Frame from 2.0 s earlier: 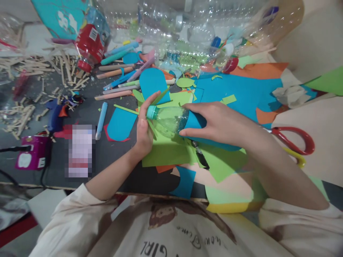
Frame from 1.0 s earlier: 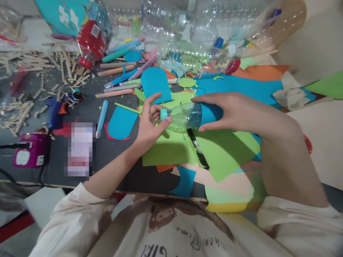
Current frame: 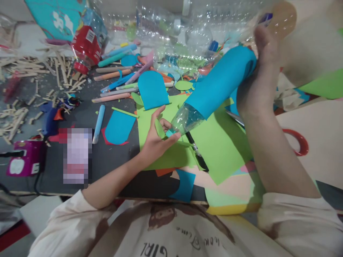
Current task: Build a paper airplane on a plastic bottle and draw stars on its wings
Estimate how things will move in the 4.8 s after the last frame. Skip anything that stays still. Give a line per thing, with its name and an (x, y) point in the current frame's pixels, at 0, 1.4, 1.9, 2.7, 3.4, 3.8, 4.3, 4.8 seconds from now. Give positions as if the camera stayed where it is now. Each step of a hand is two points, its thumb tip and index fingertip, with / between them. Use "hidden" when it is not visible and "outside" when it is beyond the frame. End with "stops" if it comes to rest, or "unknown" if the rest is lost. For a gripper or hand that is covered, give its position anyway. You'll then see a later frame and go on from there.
plastic bottle wrapped in blue paper: (214, 89) (189, 110) (187, 110) (184, 110) (185, 115) stops
green paper tail piece: (137, 99) (137, 99) (137, 99) (137, 99) (137, 86) (138, 78) (191, 114) (198, 115)
left hand: (181, 132)/(167, 108) (169, 122)/(177, 114) (176, 132)/(179, 113) (180, 149)/(181, 145) (146, 103)/(143, 94) (126, 105)/(122, 81) (167, 134)/(180, 113) (175, 150)/(190, 119)
right hand: (262, 47)/(250, 37) (195, 124)/(198, 102) (194, 123)/(193, 105) (195, 124)/(189, 108) (199, 126)/(196, 112) (203, 124)/(198, 112) (199, 133)/(188, 121) (199, 132)/(198, 115)

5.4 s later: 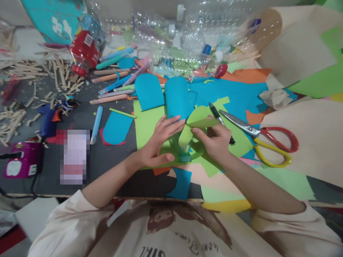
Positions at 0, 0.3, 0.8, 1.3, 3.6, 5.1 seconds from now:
green paper tail piece: (194, 125) (195, 124) (182, 135) (181, 134) (184, 132) (185, 132)
dark blue hot glue gun: (49, 116) (49, 116) (49, 116) (49, 116) (94, 53) (141, 60)
left hand: (173, 162)/(186, 123) (175, 166)/(187, 123) (180, 142)/(177, 140) (175, 135)/(175, 135) (138, 93)/(100, 61) (151, 91)/(126, 72)
right hand: (191, 129)/(190, 129) (192, 126)/(190, 126) (184, 139)/(181, 140) (189, 134)/(188, 136) (190, 134)/(180, 122) (189, 134)/(180, 128)

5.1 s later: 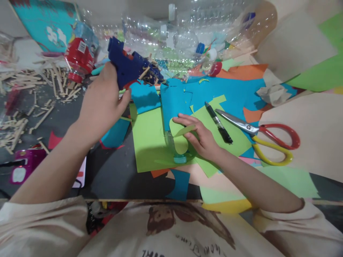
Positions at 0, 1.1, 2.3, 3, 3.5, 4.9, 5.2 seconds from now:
plastic bottle wrapped in blue paper: (175, 113) (175, 113) (175, 113) (175, 113) (175, 113) (177, 130) (175, 130)
green paper tail piece: (181, 133) (180, 134) (180, 133) (180, 134) (181, 134) (191, 130) (187, 133)
dark blue hot glue gun: (130, 66) (141, 61) (133, 66) (62, 90) hidden (52, 119) (52, 119)
left hand: (143, 95)/(120, 77) (149, 90)/(125, 68) (128, 94)/(118, 74) (91, 110)/(56, 90) unknown
right hand: (184, 136)/(175, 130) (183, 136)/(172, 127) (184, 135)/(171, 125) (184, 134)/(169, 123) (184, 135)/(173, 125) (192, 131)/(191, 135) (188, 134)/(183, 136)

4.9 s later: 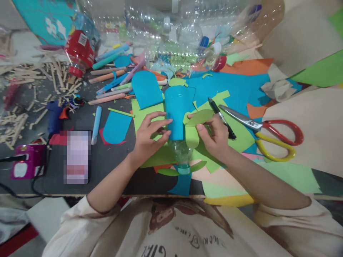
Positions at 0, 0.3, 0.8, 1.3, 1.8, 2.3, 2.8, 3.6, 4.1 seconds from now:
green paper tail piece: (194, 126) (190, 129) (186, 131) (186, 126) (183, 125) (188, 124) (189, 123) (191, 99) (182, 84)
left hand: (169, 131)/(173, 123) (168, 133)/(178, 127) (174, 140)/(177, 132) (173, 145)/(182, 135) (175, 144)/(183, 133) (174, 145)/(185, 129) (177, 145)/(185, 130) (168, 139)/(176, 131) (173, 142)/(182, 132)
right hand: (196, 126)/(195, 130) (191, 130)/(187, 131) (188, 132)/(184, 134) (182, 122)/(178, 122) (188, 140)/(179, 136) (187, 140)/(177, 133) (186, 135)/(186, 136) (194, 104)/(209, 106) (188, 88)/(198, 83)

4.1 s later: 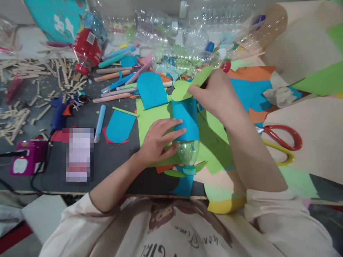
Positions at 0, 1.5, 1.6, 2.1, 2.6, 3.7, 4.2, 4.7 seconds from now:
plastic bottle wrapped in blue paper: (186, 127) (185, 128) (185, 128) (203, 124) (204, 124) (200, 122) stops
green paper tail piece: (189, 86) (187, 94) (187, 94) (177, 99) (170, 130) (169, 130) (170, 134) (171, 134)
left hand: (177, 143)/(186, 133) (176, 141)/(185, 133) (176, 140)/(185, 133) (170, 140)/(172, 138) (174, 137)/(173, 131) (164, 127)/(165, 129) (167, 131)/(167, 132) (164, 133)/(166, 136)
right hand: (193, 90)/(205, 86) (187, 109)/(211, 123) (185, 121)/(206, 134) (192, 127)/(199, 110) (197, 133)/(191, 114) (175, 124)/(173, 131) (177, 127)/(175, 133) (178, 130)/(176, 136)

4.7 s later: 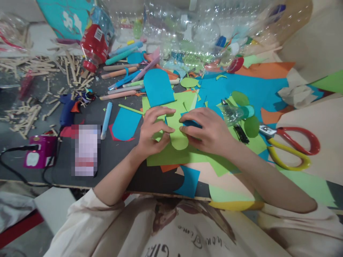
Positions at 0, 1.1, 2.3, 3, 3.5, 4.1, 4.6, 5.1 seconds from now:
plastic bottle wrapped in blue paper: (209, 121) (209, 120) (209, 99) (182, 134) stops
green paper tail piece: (178, 133) (176, 126) (202, 53) (186, 99) (191, 98) stops
left hand: (170, 131)/(172, 135) (174, 126)/(166, 129) (163, 126)/(161, 98) (179, 126)/(173, 103) (186, 128)/(182, 102) (187, 126)/(184, 102) (187, 124)/(186, 98) (186, 124)/(186, 98)
right hand: (184, 129)/(182, 136) (181, 124)/(184, 129) (200, 113)/(218, 98) (187, 133)/(191, 122) (187, 127)/(188, 103) (186, 126)/(189, 103) (185, 126)/(186, 103) (184, 126)/(190, 102)

